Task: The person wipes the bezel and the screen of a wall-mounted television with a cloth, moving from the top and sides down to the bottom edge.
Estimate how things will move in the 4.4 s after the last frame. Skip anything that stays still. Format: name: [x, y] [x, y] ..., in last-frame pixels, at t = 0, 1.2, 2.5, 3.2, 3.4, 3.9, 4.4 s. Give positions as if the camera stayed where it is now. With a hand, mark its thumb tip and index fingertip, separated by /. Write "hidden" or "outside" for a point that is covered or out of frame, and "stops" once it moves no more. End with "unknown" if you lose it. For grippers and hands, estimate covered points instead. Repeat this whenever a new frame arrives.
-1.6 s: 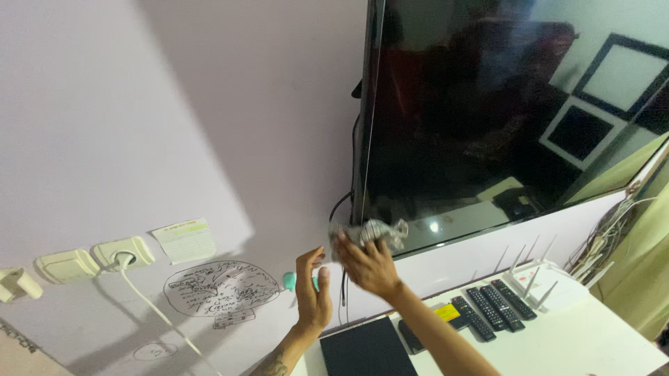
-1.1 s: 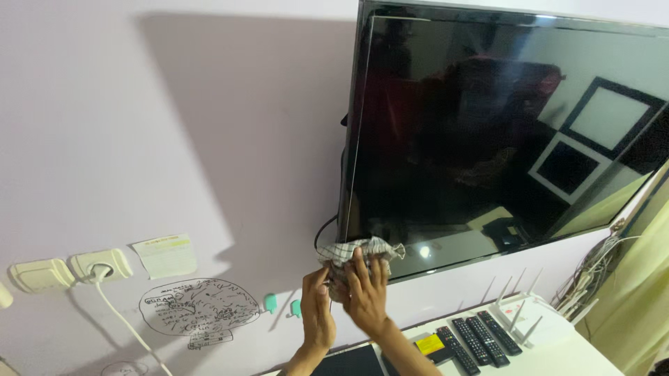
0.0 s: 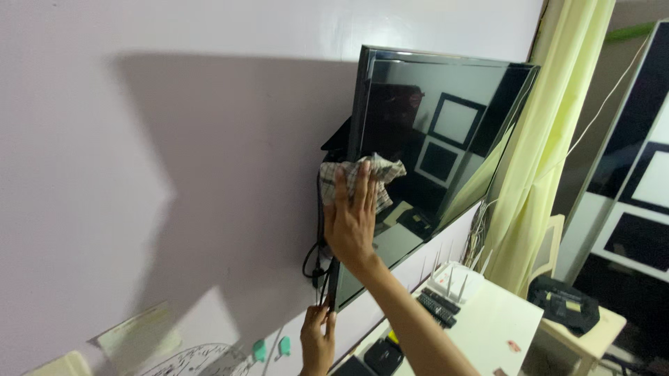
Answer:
grey checked cloth: [361, 180] [363, 180] [348, 251] [346, 252] [364, 169] [349, 255] [362, 141]
left hand: [333, 317]/[329, 310] [339, 320]/[334, 318] [329, 333]/[333, 324] [328, 330]/[332, 321] [331, 326]/[332, 319] [334, 318]/[330, 315] [336, 321]/[331, 329]
right hand: [333, 210]/[340, 182] [338, 205]/[345, 178] [326, 270]/[326, 247] [331, 265]/[326, 245] [337, 194]/[341, 165] [328, 275]/[326, 253] [335, 157]/[365, 134]

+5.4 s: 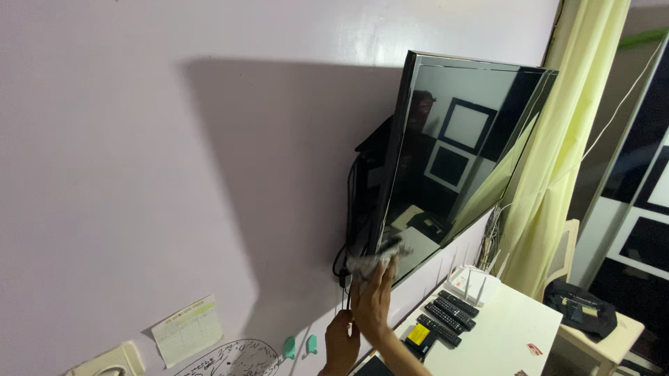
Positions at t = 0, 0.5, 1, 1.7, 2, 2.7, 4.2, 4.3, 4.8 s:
grey checked cloth: [377, 259] [420, 93] [380, 236] [376, 255] [400, 148] [375, 240] [362, 257] [358, 267] [385, 154]
left hand: [358, 319]/[356, 318] [358, 322]/[363, 310] [358, 328]/[352, 301] [358, 340]/[349, 306] [362, 338]/[352, 301] [359, 342]/[350, 302] [364, 350]/[357, 307] stops
right hand: [355, 271]/[379, 260] [387, 110]/[432, 76] [358, 253]/[380, 233] [353, 277]/[375, 258] [371, 173]/[400, 146] [352, 264]/[361, 246] [364, 281]/[364, 266] [365, 283]/[361, 267] [372, 183]/[385, 183]

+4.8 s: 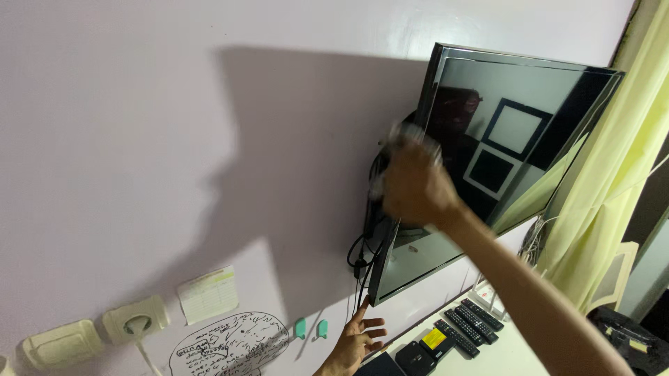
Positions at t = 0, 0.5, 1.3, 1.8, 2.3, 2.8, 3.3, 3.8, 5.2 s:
grey checked cloth: [406, 149] [383, 184] [371, 284] [393, 227] [420, 103] [390, 262] [384, 231] [384, 194] [365, 290]
left hand: [371, 344]/[368, 300] [371, 343]/[365, 299] [354, 333]/[355, 312] [362, 322]/[362, 293] [366, 324]/[366, 291] [366, 329]/[365, 293] [366, 331]/[364, 292] [360, 327]/[362, 294] [348, 314]/[353, 299]
right hand: [391, 177]/[403, 178] [375, 223]/[373, 211] [370, 306]/[363, 289] [371, 247]/[397, 228] [386, 122]/[429, 91] [370, 273]/[390, 254] [380, 238]/[397, 223] [376, 212]/[391, 195] [362, 305]/[367, 286]

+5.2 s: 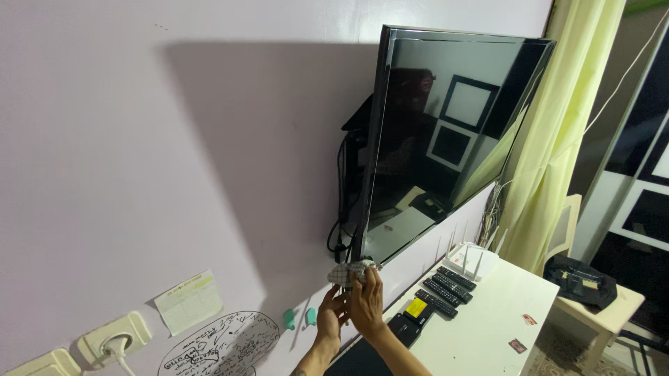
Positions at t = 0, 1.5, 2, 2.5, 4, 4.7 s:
grey checked cloth: [352, 274] [363, 275] [385, 266] [385, 260] [369, 287] [379, 268]
left hand: [338, 299]/[341, 284] [332, 291]/[339, 278] [336, 298]/[338, 276] [356, 282]/[350, 269] [354, 284]/[344, 275] [352, 284]/[335, 277]
right hand: [351, 288]/[354, 269] [357, 285]/[370, 271] [391, 259]/[376, 258] [399, 246]/[379, 245] [380, 265]/[367, 264] [385, 253]/[373, 253]

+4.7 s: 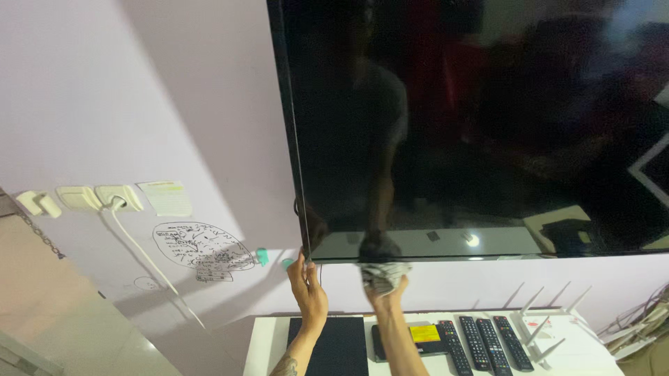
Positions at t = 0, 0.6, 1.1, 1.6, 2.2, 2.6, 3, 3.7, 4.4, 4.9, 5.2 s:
grey checked cloth: [384, 276] [367, 280] [408, 287] [441, 283] [487, 272] [498, 277] [515, 278] [510, 281] [587, 272] [581, 279] [600, 286]
left hand: [310, 264]/[305, 250] [313, 263]/[305, 249] [339, 271]/[317, 267] [364, 272]/[351, 264] [394, 271]/[390, 264] [423, 267]/[431, 261] [422, 268]/[439, 257] [439, 273]/[443, 266] [451, 269]/[455, 263] [470, 276]/[475, 268] [493, 277]/[495, 266]
right hand: [400, 266]/[386, 258] [391, 272]/[380, 266] [432, 275]/[419, 274] [447, 270]/[439, 265] [496, 259]/[484, 252] [509, 266]/[495, 259] [512, 267]/[502, 264] [525, 271]/[520, 266] [598, 264]/[587, 256] [595, 269]/[586, 257] [610, 277]/[599, 267]

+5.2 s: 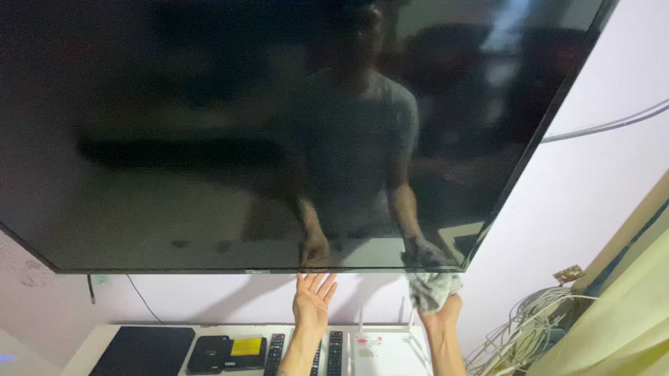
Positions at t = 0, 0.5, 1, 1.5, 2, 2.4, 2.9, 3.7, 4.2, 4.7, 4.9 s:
grey checked cloth: [433, 289] [434, 286] [435, 287] [405, 289] [402, 287] [398, 281] [403, 289] [360, 282] [355, 284] [361, 283] [347, 280]
left hand: [299, 275]/[318, 265] [315, 273]/[328, 262] [323, 275]/[332, 268] [347, 273]/[348, 265] [313, 275]/[317, 264] [280, 272]/[284, 262] [245, 273]/[252, 263] [213, 268]/[221, 262] [217, 265]/[226, 259] [213, 266]/[223, 258] [217, 269]/[225, 260]
right hand: [444, 280]/[434, 269] [441, 274]/[434, 271] [442, 275]/[436, 270] [419, 274]/[410, 269] [426, 280]/[415, 275] [414, 270]/[406, 266] [412, 277]/[402, 271] [375, 267]/[363, 264] [368, 270]/[354, 271] [373, 267]/[360, 268] [357, 263]/[345, 264]

